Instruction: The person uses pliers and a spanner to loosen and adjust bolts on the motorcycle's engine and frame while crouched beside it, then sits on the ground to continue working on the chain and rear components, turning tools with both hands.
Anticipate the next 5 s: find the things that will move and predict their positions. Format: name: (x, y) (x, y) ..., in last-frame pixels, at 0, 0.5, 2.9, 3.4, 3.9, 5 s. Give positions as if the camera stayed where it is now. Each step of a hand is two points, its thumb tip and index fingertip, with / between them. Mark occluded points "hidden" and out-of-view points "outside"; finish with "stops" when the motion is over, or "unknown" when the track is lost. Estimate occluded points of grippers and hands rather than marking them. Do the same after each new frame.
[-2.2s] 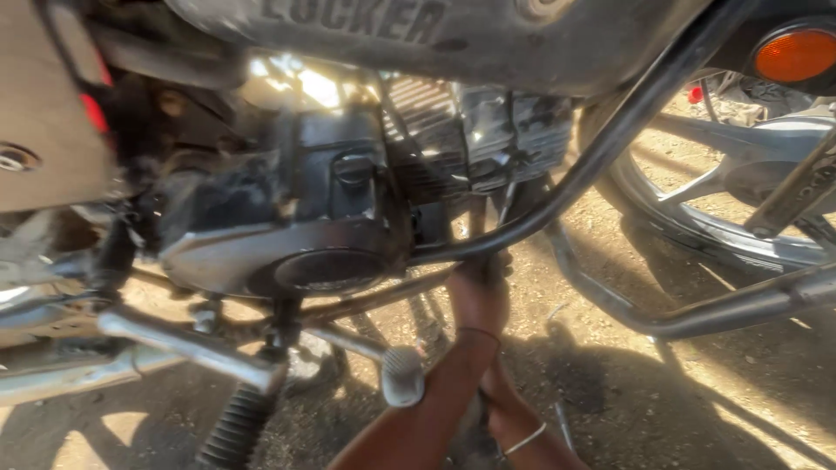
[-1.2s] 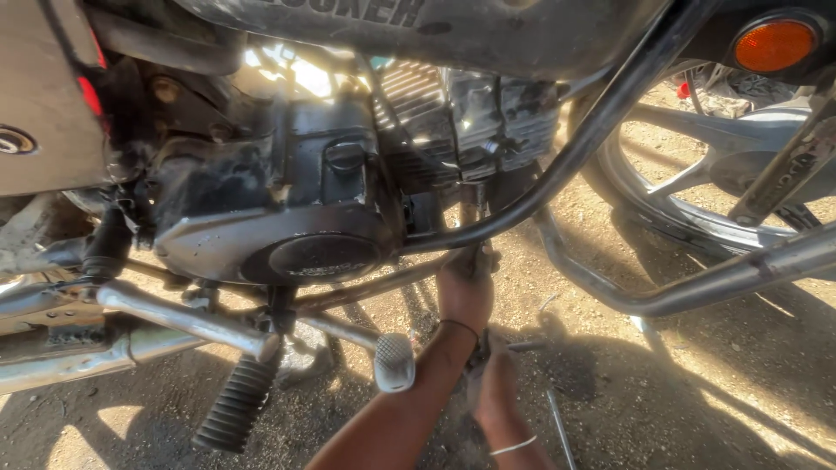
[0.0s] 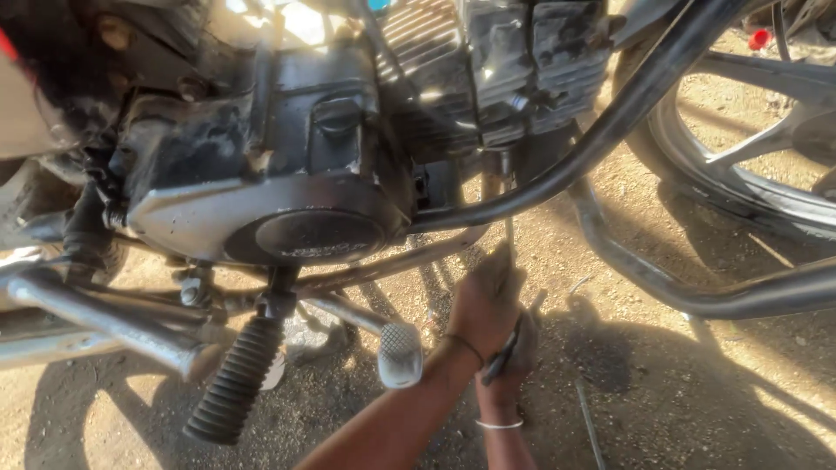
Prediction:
T-handle socket wrench with dark grip: (511, 268) (511, 266) (495, 268) (496, 262) (610, 357) (664, 395)
left hand: (515, 264)/(514, 262) (514, 290)/(505, 245) unknown
right hand: (491, 329)/(518, 309) (494, 316)/(506, 307) (502, 302)/(487, 297) (504, 295)/(488, 297) outside/(696, 465) outside/(699, 465)

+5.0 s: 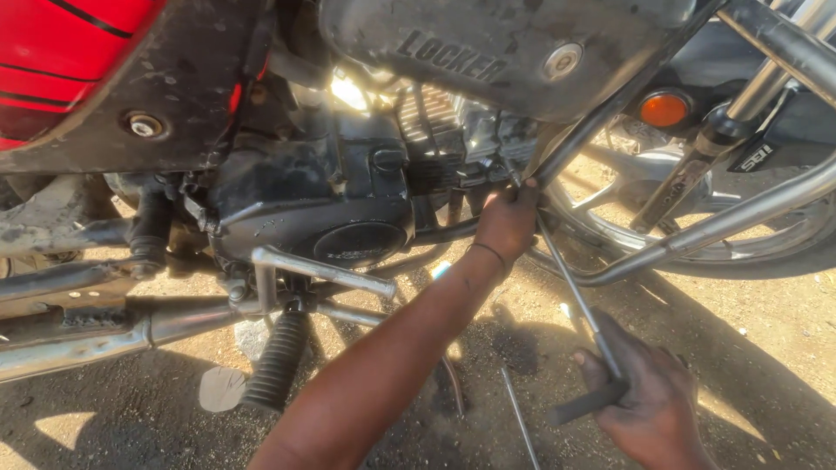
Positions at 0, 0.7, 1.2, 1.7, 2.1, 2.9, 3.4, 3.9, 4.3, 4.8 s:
T-handle socket wrench with dark grip: (575, 294) (576, 307) (564, 304) (575, 307) (578, 313) (479, 324) (465, 286) (464, 261) (457, 268) (452, 268)
left hand: (531, 177)/(544, 201) (522, 173)/(528, 198) (526, 174)/(538, 193) (534, 176)/(542, 200) (530, 172)/(531, 191) (480, 258)/(480, 256) (473, 243)/(479, 238) (466, 262)/(472, 274) (451, 303)/(449, 304) (456, 307)/(447, 322)
right hand: (579, 357)/(592, 308) (575, 370)/(599, 318) (577, 386)/(593, 323) (584, 377)/(593, 321) (585, 380)/(598, 327) (478, 379)/(491, 357) (468, 327)/(470, 309) (455, 329)/(463, 319) (439, 318)/(450, 308) (431, 337)/(446, 320)

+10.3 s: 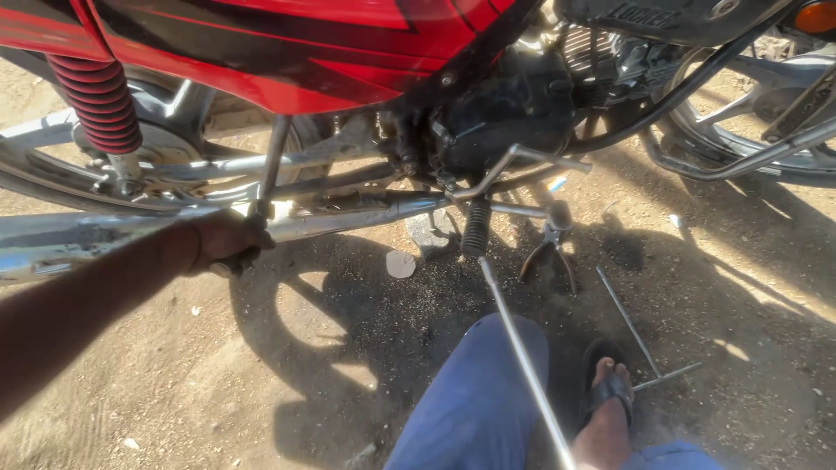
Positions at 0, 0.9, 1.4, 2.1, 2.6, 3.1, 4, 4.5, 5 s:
T-handle socket wrench with dark grip: hidden (477, 288) (444, 232) (460, 255) (513, 204) (469, 130) (429, 142) (441, 127) (459, 111)
left hand: (271, 237)/(259, 247) (285, 225)/(284, 236) (282, 222)/(280, 239) (286, 226)/(281, 241) (265, 222)/(248, 230) (270, 225)/(254, 233) (447, 64)/(398, 13) (457, 36)/outside (495, 48)/(474, 19)

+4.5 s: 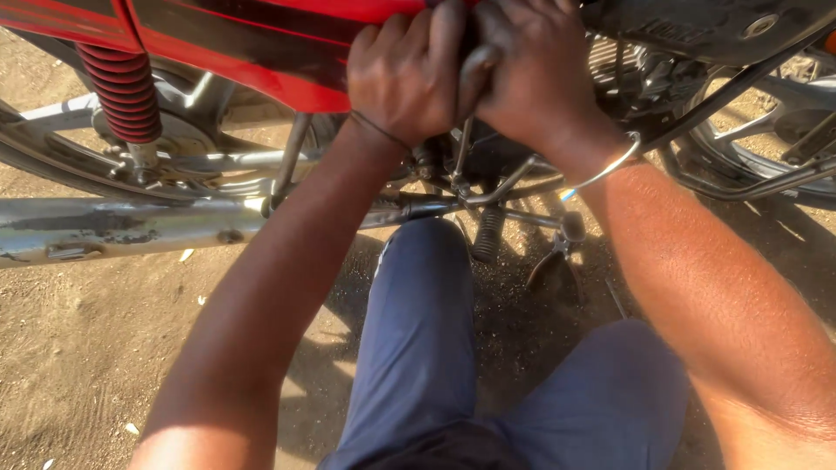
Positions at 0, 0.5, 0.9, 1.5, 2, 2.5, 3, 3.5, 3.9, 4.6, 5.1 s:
T-handle socket wrench with dark grip: (466, 131) (484, 116) (456, 141) (530, 123) (639, 67) (496, 124) (485, 121) (491, 113) (482, 112) (479, 120) (482, 126)
left hand: (489, 43)/(454, 0) (524, 55)/(503, 27) (447, 124)/(440, 96) (555, 211)/(513, 141) (579, 131)/(604, 87) (488, 186)/(472, 171) (471, 161)/(464, 155) (475, 168)/(466, 162) (476, 169)/(461, 174) (469, 174)/(461, 178) (470, 178)/(461, 178)
right hand: (490, 57)/(481, 27) (518, 77)/(535, 43) (476, 130)/(484, 102) (556, 98)/(600, 93) (641, 66)/(649, 68) (491, 94)/(513, 70) (482, 93)/(494, 62) (492, 89)/(488, 57) (470, 76)/(485, 15) (466, 90)/outside (474, 91)/(494, 9)

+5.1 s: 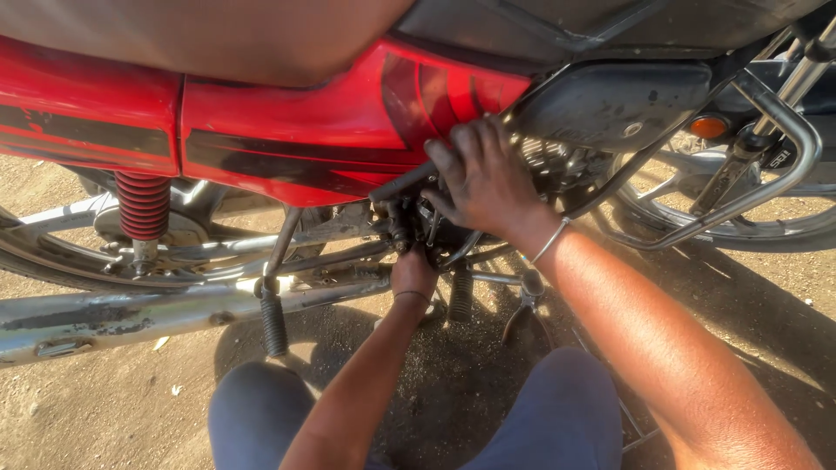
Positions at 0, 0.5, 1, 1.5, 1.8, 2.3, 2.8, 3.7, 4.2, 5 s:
T-handle socket wrench with dark grip: (438, 213) (440, 207) (442, 198) (434, 206) (431, 204) (431, 206) (433, 207) (428, 205) (488, 224) (484, 226)
left hand: (433, 251)/(426, 252) (433, 245)/(427, 244) (465, 205)/(452, 170) (441, 150)/(419, 160) (425, 157)/(401, 163) (435, 171)/(421, 132) (443, 147)/(422, 132) (441, 141)/(420, 132) (372, 266)/(378, 262) (435, 255)/(429, 241)
right hand: (426, 193)/(435, 140) (436, 185)/(449, 141) (443, 176)/(443, 138) (453, 169)/(438, 142) (438, 172)/(425, 146) (431, 179)/(422, 149) (425, 181)/(428, 152) (426, 167)/(430, 150) (477, 212)/(498, 201) (487, 191)/(533, 172)

